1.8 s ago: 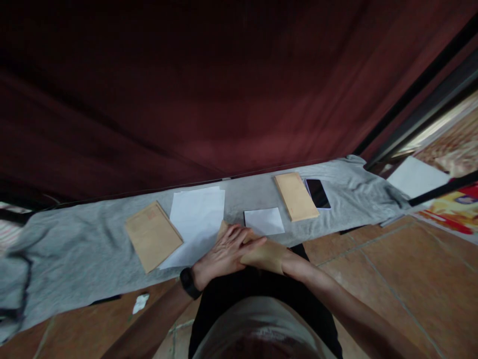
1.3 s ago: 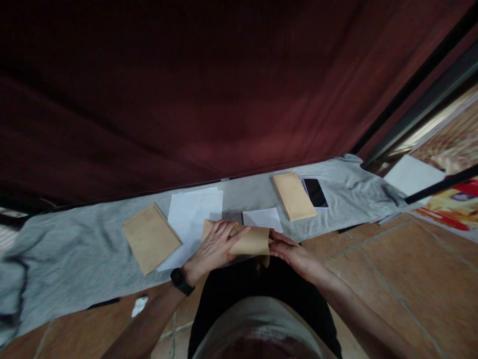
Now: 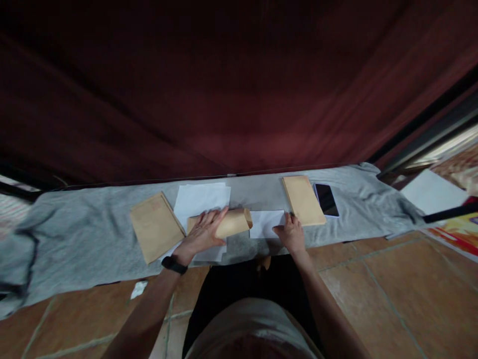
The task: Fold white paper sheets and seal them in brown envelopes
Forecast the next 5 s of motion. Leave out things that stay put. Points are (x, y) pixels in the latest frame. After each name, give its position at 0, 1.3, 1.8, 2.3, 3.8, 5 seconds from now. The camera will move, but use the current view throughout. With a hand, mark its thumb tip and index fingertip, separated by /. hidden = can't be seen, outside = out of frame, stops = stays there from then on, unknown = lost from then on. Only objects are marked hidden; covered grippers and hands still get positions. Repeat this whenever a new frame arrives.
brown envelope: (223, 223) (224, 225) (224, 226) (226, 226) (237, 221) (254, 207)
folded white paper: (267, 224) (276, 219) (269, 222) (260, 223) (266, 219) hidden
left hand: (224, 240)/(227, 209) (226, 245)/(228, 211) (226, 248)/(228, 212) (227, 248)/(231, 212) (235, 239)/(244, 213) (259, 227)/(255, 221)
right hand: (276, 228)/(286, 214) (290, 225)/(288, 224) (284, 223)/(282, 226) (268, 224)/(266, 229) (261, 228)/(261, 230) (270, 224)/(269, 226)

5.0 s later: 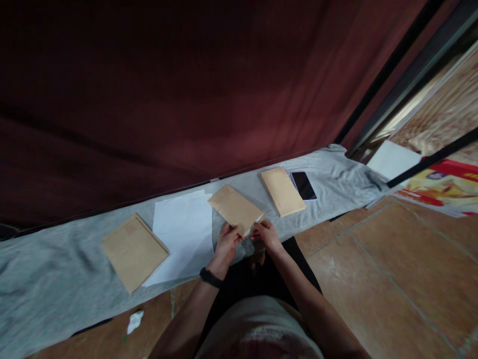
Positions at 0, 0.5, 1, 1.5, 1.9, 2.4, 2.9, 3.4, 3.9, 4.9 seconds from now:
left hand: (243, 227)/(238, 222) (246, 230)/(240, 223) (249, 235)/(240, 224) (240, 238)/(229, 225) (237, 237)/(227, 228) (235, 236)/(226, 228) unknown
right hand: (253, 222)/(254, 224) (252, 222)/(252, 225) (249, 223)/(250, 227) (261, 224)/(259, 217) (254, 229)/(247, 222) (247, 234)/(240, 223) (246, 234)/(239, 226) (245, 235)/(239, 225) (244, 235)/(237, 225) (250, 236)/(244, 232)

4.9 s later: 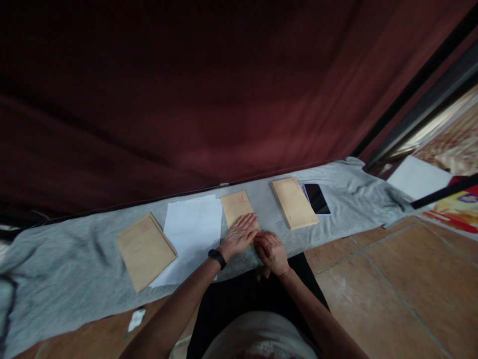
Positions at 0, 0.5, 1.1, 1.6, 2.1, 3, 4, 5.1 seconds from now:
brown envelope: (240, 216) (239, 217) (239, 215) (251, 217) stops
left hand: (255, 233)/(258, 220) (256, 249)/(260, 234) (257, 250)/(260, 237) (264, 262)/(266, 245) (262, 263)/(264, 244) (262, 263)/(264, 244) (261, 262)/(263, 246) (256, 236)/(259, 222)
right hand: (258, 246)/(252, 241) (263, 222)/(259, 220) (258, 219)/(256, 218) (269, 218)/(267, 216) (241, 212)/(238, 202) (246, 225)/(239, 215) (259, 243)/(252, 231) (264, 243)/(256, 238)

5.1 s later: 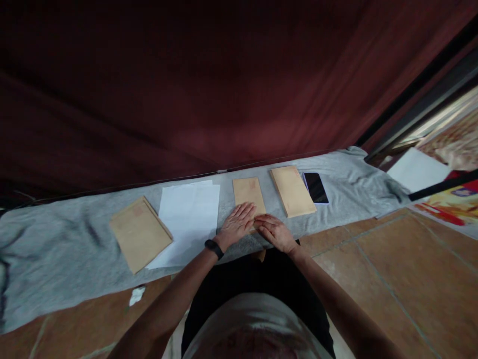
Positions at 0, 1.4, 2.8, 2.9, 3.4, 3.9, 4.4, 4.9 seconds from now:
left hand: (252, 223)/(256, 210) (248, 239)/(251, 232) (257, 199)/(260, 189) (258, 202)/(263, 191) (263, 220)/(268, 209) (256, 238)/(261, 225) (246, 233)/(251, 228) (244, 230)/(248, 230)
right hand: (260, 230)/(253, 225) (262, 236)/(256, 229) (262, 242)/(256, 230) (262, 241)/(256, 230) (263, 241)/(256, 231) (263, 239)/(257, 230) (263, 230)/(259, 226) (262, 227)/(259, 224)

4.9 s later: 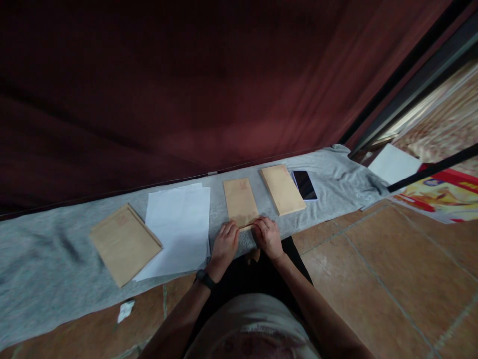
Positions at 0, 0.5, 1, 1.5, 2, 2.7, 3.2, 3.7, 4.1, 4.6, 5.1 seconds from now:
left hand: (237, 232)/(241, 231) (237, 231)/(238, 232) (236, 229)/(236, 233) (234, 229)/(235, 230) (234, 229)/(235, 231) (257, 244)/(255, 228) (246, 247)/(244, 229) (248, 248)/(242, 229) (245, 244)/(245, 226) (245, 234)/(241, 217) (244, 199)/(241, 187)
right hand: (255, 227)/(252, 224) (250, 226)/(250, 225) (251, 225)/(252, 225) (243, 239)/(239, 227) (252, 241)/(247, 227) (260, 238)/(256, 226) (251, 241)/(248, 227) (252, 239)/(250, 225) (245, 241)/(242, 227) (254, 238)/(252, 223) (254, 237)/(252, 222)

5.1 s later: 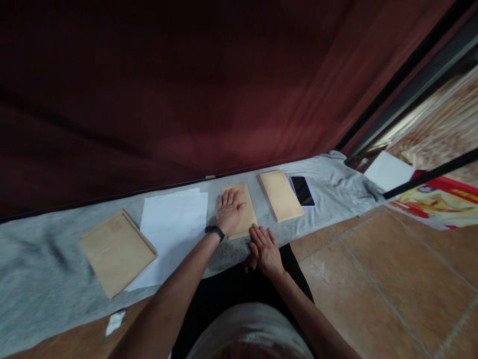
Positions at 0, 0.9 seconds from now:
left hand: (242, 205)/(239, 193) (253, 224)/(254, 211)

